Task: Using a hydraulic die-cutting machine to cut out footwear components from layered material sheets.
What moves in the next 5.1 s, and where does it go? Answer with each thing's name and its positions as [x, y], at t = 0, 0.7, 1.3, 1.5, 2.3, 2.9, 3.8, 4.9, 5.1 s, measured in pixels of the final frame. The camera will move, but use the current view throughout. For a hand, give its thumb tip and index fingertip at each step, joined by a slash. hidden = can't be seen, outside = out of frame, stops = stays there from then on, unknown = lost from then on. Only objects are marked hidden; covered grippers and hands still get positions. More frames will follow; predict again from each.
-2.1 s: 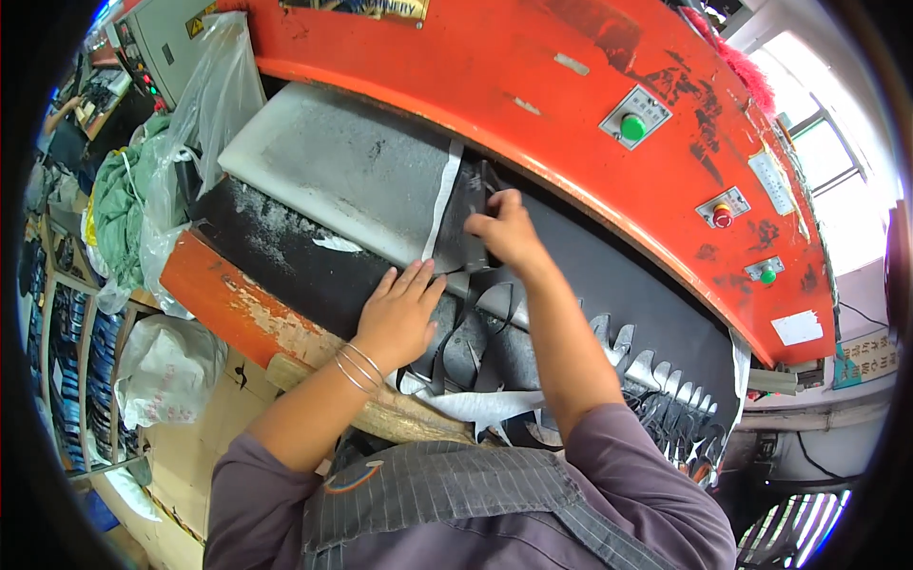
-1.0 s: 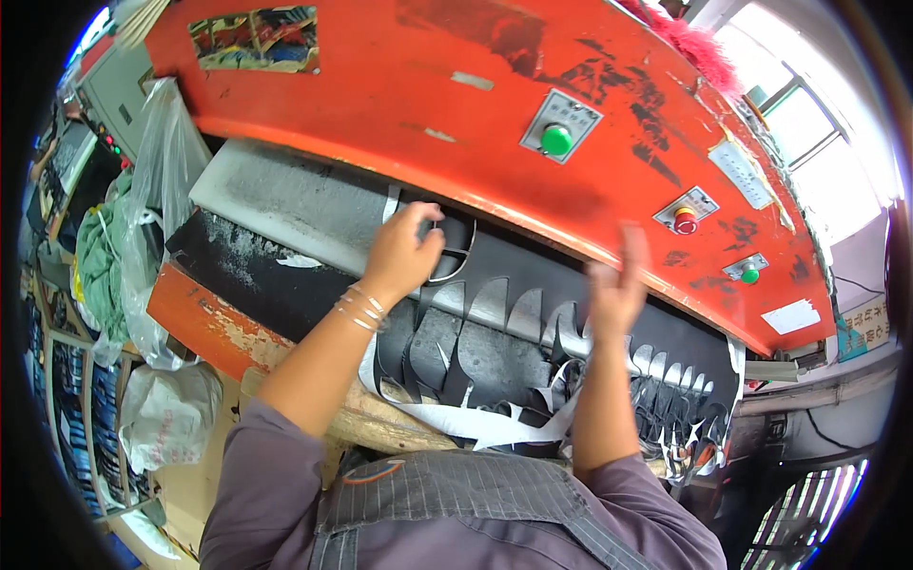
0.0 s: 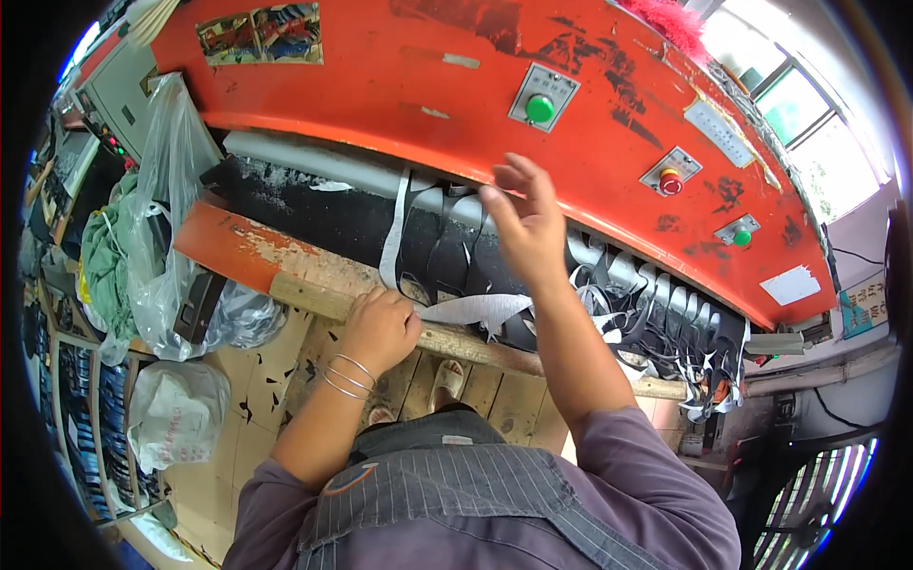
curved metal cutting die: hidden [499, 165] [497, 171] [500, 168] [500, 172] [500, 174] [524, 168] hidden hidden
black layered material sheet: [585, 271] [564, 207] [557, 209] [565, 206] [606, 243] [606, 243] [558, 223] [563, 260] [563, 260]
sliding press table with wooden handle: [456, 285] [459, 277] [474, 282] [485, 284] [526, 273] [499, 280] stops
left hand: [416, 318]/[406, 319] [449, 239]/[453, 221] [463, 215]/[468, 195] [461, 209]/[466, 190] [505, 276]/[483, 283] [486, 351]/[471, 352] [493, 200]/[495, 180] [522, 288]/[501, 294] [496, 349]/[486, 349]
right hand: [502, 191]/[521, 160] [488, 184]/[511, 169] [497, 229]/[505, 194] [496, 226]/[504, 188] [612, 313]/[615, 290] [510, 376]/[505, 350] [523, 231]/[530, 189] [585, 321]/[593, 290] [512, 384]/[521, 355]

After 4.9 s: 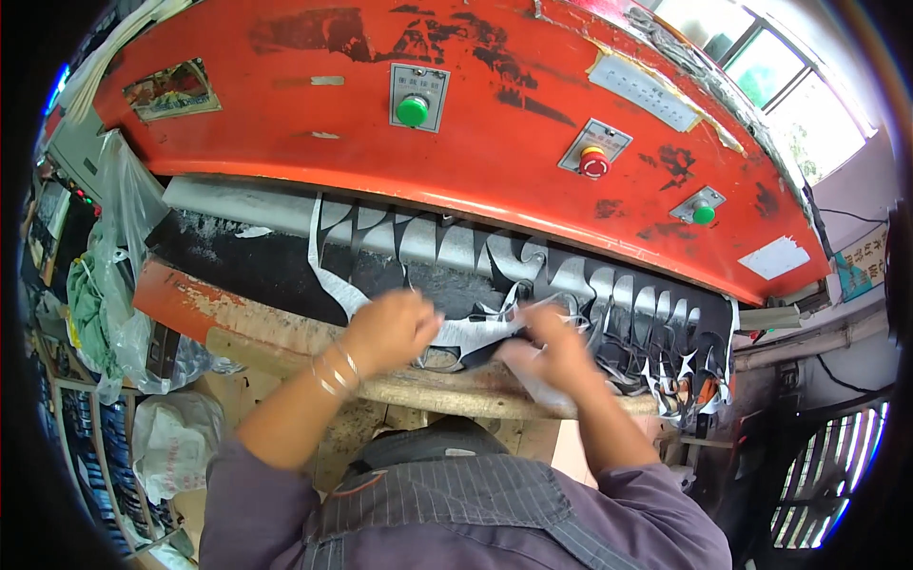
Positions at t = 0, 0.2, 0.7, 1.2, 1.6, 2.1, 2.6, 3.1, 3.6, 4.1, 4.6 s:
curved metal cutting die: hidden hidden [451, 191] [488, 178] [493, 193] [489, 201] [487, 195] [484, 189] [482, 183] [516, 187] [521, 199]
sliding press table with wooden handle: [442, 313] [441, 307] [431, 306] [426, 305] [442, 314] [448, 316] [448, 316] [447, 302] [442, 319] [446, 318] [459, 325]
left hand: [439, 321]/[421, 328] [424, 383]/[417, 382] [449, 383]/[434, 376] [452, 310]/[462, 295] [465, 238]/[466, 209] [456, 173]/[451, 171] [456, 294]/[433, 301] [449, 381]/[442, 375] [485, 374]/[500, 337] [491, 237]/[491, 213] [495, 253]/[494, 224]
right hand: [519, 350]/[529, 313] [451, 415]/[456, 386] [451, 316]/[466, 290] [479, 206]/[501, 187] [497, 260]/[504, 214] [624, 185]/[643, 160] [568, 304]/[587, 275] [463, 401]/[468, 379] [472, 213]/[496, 191] [523, 254]/[534, 212] [526, 265]/[529, 218]

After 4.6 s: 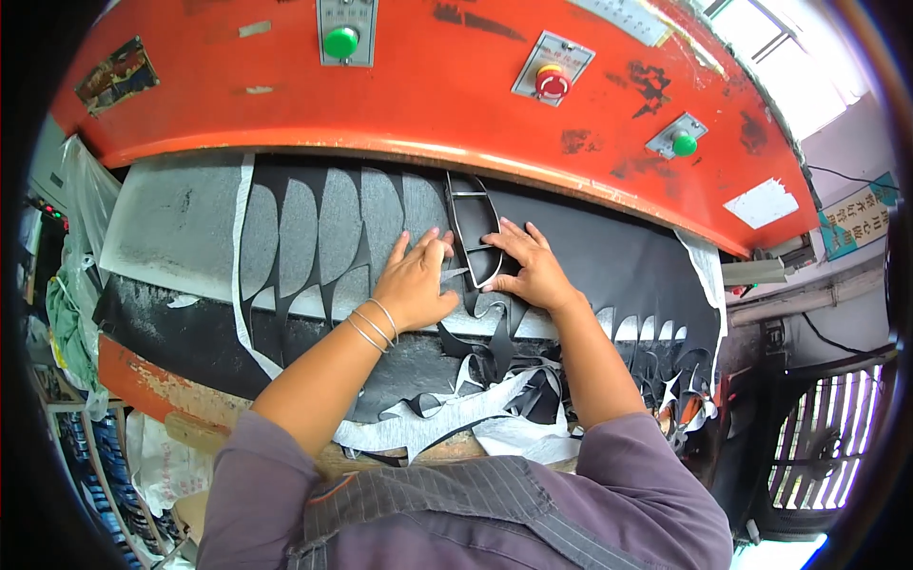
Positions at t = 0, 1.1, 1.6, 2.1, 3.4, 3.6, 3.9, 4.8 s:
curved metal cutting die: [472, 228] hidden [460, 218] [506, 220] [509, 231] [510, 232] [507, 241] [510, 246]
black layered material sheet: [492, 285] [505, 324] [519, 283] [495, 274] [503, 287] [505, 288] [498, 295] [510, 310]
sliding press table with wooden handle: [414, 378] [430, 353] [437, 363] [445, 377] [463, 379] stops
left hand: [447, 288]/[443, 252] [438, 439]/[434, 431] [475, 424]/[476, 391] [472, 270]/[468, 245] [478, 274]/[479, 248] [478, 276]/[477, 250] [470, 270]/[468, 246] [471, 458]/[471, 434]
right hand: [485, 296]/[486, 238] [450, 444]/[451, 429] [441, 250]/[473, 212] [501, 282]/[516, 225] [515, 304]/[520, 243] [509, 303]/[518, 243] [508, 304]/[523, 235] [488, 453]/[492, 432]

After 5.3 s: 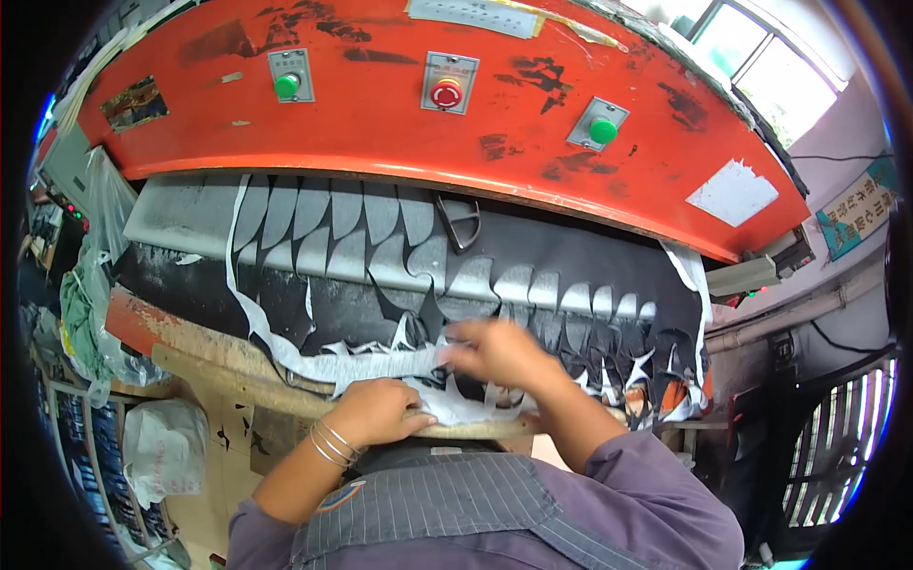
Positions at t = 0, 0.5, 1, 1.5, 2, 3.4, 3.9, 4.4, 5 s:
curved metal cutting die: [459, 219] [474, 241] [428, 308] [430, 272] [418, 268] [589, 192] [606, 189] [611, 196] [534, 225]
black layered material sheet: [464, 271] [464, 271] [464, 271] [464, 271] [464, 271] [481, 237] [483, 224] [488, 224] [467, 255]
sliding press table with wooden handle: [407, 335] [361, 346] stops
stack of cut footwear pieces: hidden [478, 238] [433, 275] outside outside outside outside outside hidden
left hand: [428, 422]/[416, 407] [443, 251]/[438, 238] [427, 334]/[369, 301] outside [322, 560]/[323, 548] [438, 298]/[431, 302] [456, 299]/[452, 298] [457, 303]/[458, 300] [380, 364]/[366, 361]
right hand: [446, 360]/[460, 332] [468, 271]/[475, 234] [468, 333]/[447, 290] [436, 283]/[424, 250] [454, 289]/[443, 240] [585, 204]/[594, 173] [599, 197]/[618, 166] [604, 202]/[623, 174] [528, 263]/[548, 227]

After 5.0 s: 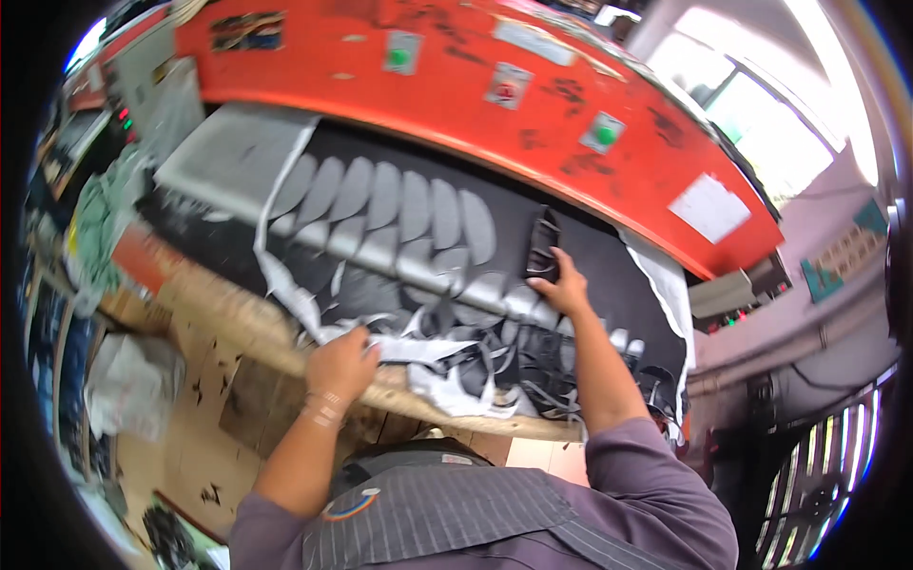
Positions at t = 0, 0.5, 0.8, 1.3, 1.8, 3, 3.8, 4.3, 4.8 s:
curved metal cutting die: [544, 247] [513, 236] [512, 235] [508, 244] hidden [536, 233] [533, 247] hidden hidden
black layered material sheet: [478, 264] [480, 266] [470, 271] [469, 305] [469, 305] [480, 283] [474, 303] stops
sliding press table with wooden handle: [392, 328] [392, 328] [424, 314] [417, 318] [427, 330] [430, 333] [430, 333] [430, 333] [444, 325]
left hand: [377, 350]/[363, 346] [353, 354]/[339, 356] [353, 363]/[341, 364] [344, 136]/[335, 150] [400, 390]/[394, 367] [493, 271]/[494, 259] [391, 134]/[391, 138] [405, 321]/[397, 319] [423, 387]/[411, 381]
right hand: [531, 283]/[555, 253] [497, 287]/[519, 257] [497, 288]/[519, 256] [600, 221]/[631, 205] [449, 397]/[463, 370] [511, 256]/[534, 249] [571, 227]/[600, 213] [491, 387]/[509, 374] [473, 422]/[482, 399]

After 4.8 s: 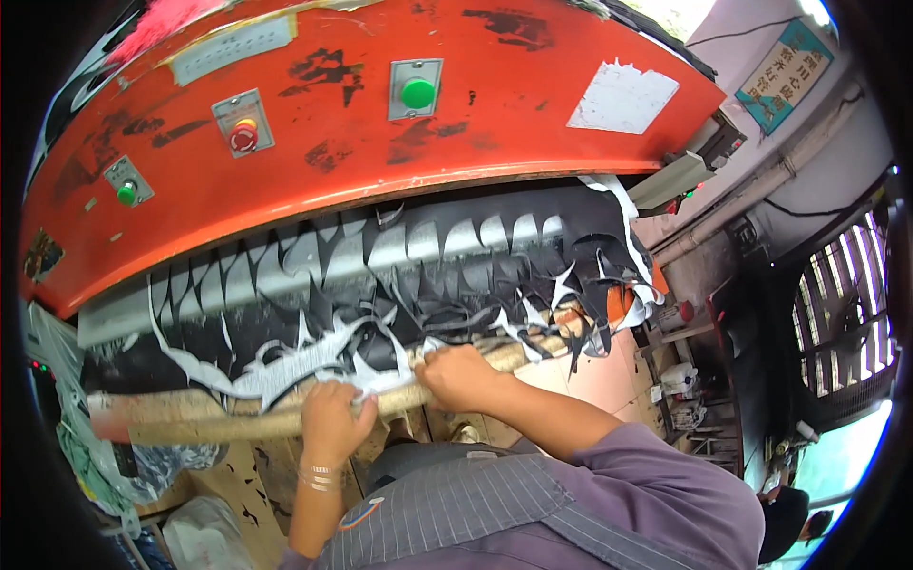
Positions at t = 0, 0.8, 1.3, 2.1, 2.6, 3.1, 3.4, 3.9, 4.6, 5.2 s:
curved metal cutting die: hidden [424, 194] [434, 206] [421, 198] [411, 191] [446, 179] [458, 192] stops
sliding press table with wooden handle: [364, 328] [375, 348] [375, 348] [369, 335] [380, 317] [402, 323] [398, 338] [392, 326] [400, 328] [424, 313]
left hand: [369, 401]/[357, 401] [409, 245]/[403, 228] [389, 233]/[382, 221] [372, 387]/[367, 389] [370, 392]/[357, 398] [401, 230]/[396, 220] [433, 245]/[432, 226] [302, 213]/[287, 190] [364, 378]/[362, 367] [403, 401]/[392, 390]
right hand: [437, 405]/[433, 379] [422, 234]/[434, 196] [442, 246]/[450, 196] [446, 395]/[454, 365] [416, 365]/[425, 334] [425, 211]/[447, 192] [462, 257]/[467, 212] [466, 222]/[483, 167] [453, 387]/[460, 359] [436, 361]/[439, 337]

